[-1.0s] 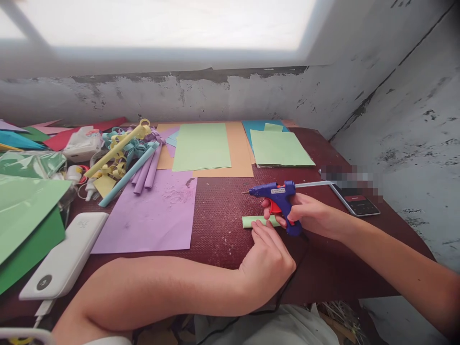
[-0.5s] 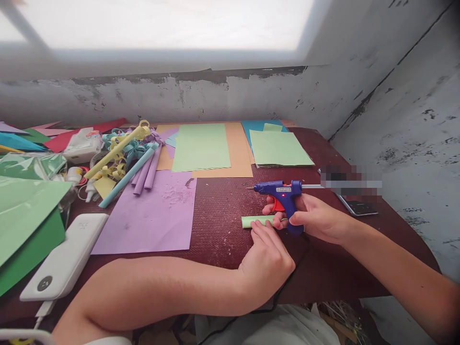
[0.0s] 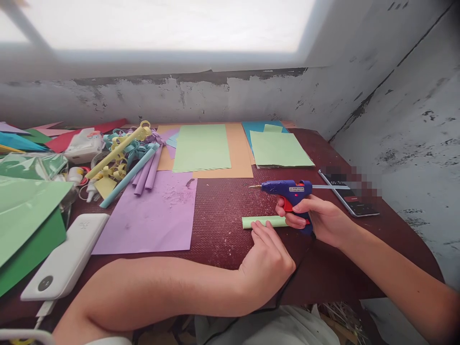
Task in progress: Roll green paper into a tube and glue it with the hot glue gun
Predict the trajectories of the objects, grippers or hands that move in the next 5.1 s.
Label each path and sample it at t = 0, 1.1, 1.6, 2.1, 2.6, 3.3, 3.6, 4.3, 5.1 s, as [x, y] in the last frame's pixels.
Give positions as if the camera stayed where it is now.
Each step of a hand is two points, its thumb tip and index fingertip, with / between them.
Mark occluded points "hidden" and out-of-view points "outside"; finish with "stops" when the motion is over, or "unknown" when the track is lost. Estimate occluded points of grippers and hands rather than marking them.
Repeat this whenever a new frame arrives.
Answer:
blue hot glue gun: [292, 194] [275, 208] [274, 210] [275, 211] [276, 210] [279, 211] [280, 210] [285, 211] [293, 211]
right hand: [291, 208]/[282, 200] [276, 225]/[281, 230] [272, 225]/[278, 231] [269, 225]/[253, 218] [269, 225]/[253, 219] [274, 225]/[258, 222] [278, 226]/[259, 220] [284, 226]/[264, 220] [291, 228]/[298, 232]

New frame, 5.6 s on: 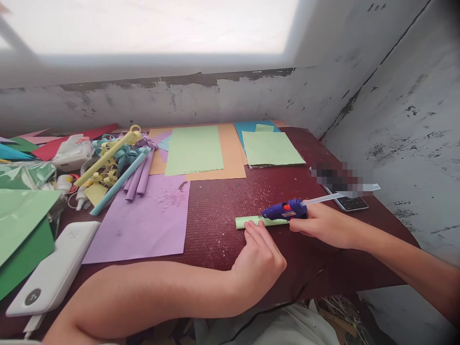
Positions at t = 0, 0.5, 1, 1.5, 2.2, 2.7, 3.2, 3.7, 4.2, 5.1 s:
blue hot glue gun: [287, 210] [296, 209] [304, 209] [308, 208] [315, 208] [322, 208] [330, 208] [340, 208] [344, 208] [416, 201]
light green paper tube: [264, 221] [268, 220] [272, 220] [272, 220] [275, 219] stops
right hand: [288, 227]/[301, 229] [298, 225]/[312, 226] [306, 225]/[323, 223] [310, 225]/[325, 224] [319, 226]/[339, 224] [323, 225]/[346, 226] [329, 224]/[349, 228] [338, 225]/[357, 230] [342, 226]/[362, 229] [375, 204]/[375, 218]

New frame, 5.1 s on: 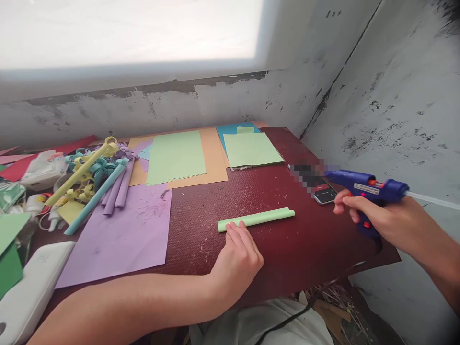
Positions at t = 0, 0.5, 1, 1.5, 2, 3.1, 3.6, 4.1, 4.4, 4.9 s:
blue hot glue gun: [369, 193] [300, 201] [310, 190] [188, 214] [166, 215] [155, 212] [167, 205] stops
light green paper tube: [257, 218] [252, 215] [244, 200] [199, 122] [203, 126] [218, 137] [211, 131] [238, 163] [241, 167] [240, 175]
left hand: [235, 242]/[243, 223] [233, 231]/[240, 214] [223, 211]/[229, 208] [204, 144]/[206, 146] [209, 143]/[213, 148] [222, 155]/[222, 159] [217, 150]/[217, 151] [238, 178]/[238, 178] [241, 187]/[240, 191] [241, 190]/[235, 199]
right hand: [338, 198]/[339, 210] [286, 205]/[281, 205] [293, 190]/[284, 193] [192, 219]/[197, 215] [162, 212]/[175, 212] [168, 223]/[177, 225] [187, 228]/[185, 220] [236, 162]/[233, 159] [242, 160]/[238, 162] [245, 156]/[241, 159]

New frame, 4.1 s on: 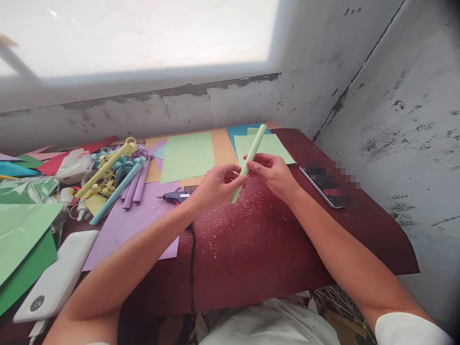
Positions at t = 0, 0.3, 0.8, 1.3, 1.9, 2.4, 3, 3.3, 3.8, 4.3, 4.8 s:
light green paper tube: [249, 163] [256, 165] [253, 175] [246, 191] [242, 195] [247, 188] [252, 170] [256, 165] [261, 157] [262, 156] [258, 159]
left hand: [249, 177]/[248, 178] [252, 186]/[250, 190] [251, 190]/[245, 198] [251, 189]/[247, 196] [251, 186]/[245, 196] [252, 185]/[247, 197] [250, 184]/[247, 196] [253, 186]/[248, 196] [251, 183]/[249, 193] stops
right hand: [247, 162]/[244, 159] [254, 160]/[249, 162] [256, 156]/[252, 159] [255, 157]/[250, 161] [249, 166]/[246, 164] [250, 167]/[246, 161] [251, 166]/[247, 165] [250, 165]/[247, 166] [250, 167]/[248, 164] [248, 173]/[245, 163] [246, 180]/[243, 167]

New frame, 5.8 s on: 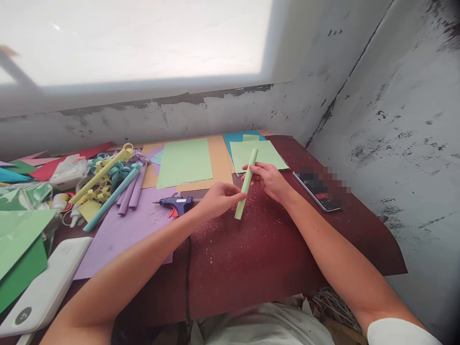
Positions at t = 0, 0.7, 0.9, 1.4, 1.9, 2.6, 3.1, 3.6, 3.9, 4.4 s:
light green paper tube: [247, 183] [243, 202] [245, 192] [220, 178] [208, 161] [211, 156] stops
light green paper sheet: [259, 155] [259, 155] [259, 155] [259, 155] [259, 155] [256, 157] [249, 155] [238, 160] [233, 166] [229, 171]
left hand: [248, 194]/[243, 204] [250, 196]/[245, 205] [250, 199]/[245, 204] [242, 185]/[232, 203] [241, 210]/[249, 213] [240, 205]/[250, 206] [238, 191]/[244, 188] [240, 175]/[230, 152] [235, 175]/[228, 155] [231, 174]/[232, 166]
right hand: [246, 167]/[243, 171] [249, 163]/[245, 173] [257, 156]/[254, 164] [230, 170]/[234, 167] [213, 157]/[216, 151] [252, 174]/[256, 163] [260, 163]/[258, 169] [246, 158]/[239, 160] [239, 164]/[232, 164] [238, 163]/[237, 166]

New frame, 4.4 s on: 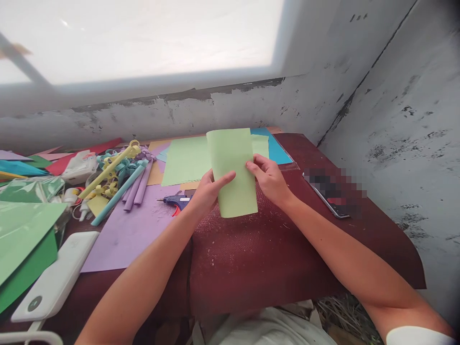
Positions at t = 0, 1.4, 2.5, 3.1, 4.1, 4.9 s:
light green paper sheet: [234, 172] [240, 184] [264, 214] [262, 212] [261, 193] [262, 194]
left hand: [236, 174]/[237, 165] [246, 187]/[243, 178] [236, 176]/[234, 169] [235, 176]/[233, 168] [226, 169]/[221, 161] [227, 169]/[222, 162]
right hand: [244, 163]/[242, 166] [248, 162]/[247, 163] [245, 184]/[245, 187] [244, 185]/[244, 186] [297, 197]/[299, 194] [297, 197]/[298, 195]

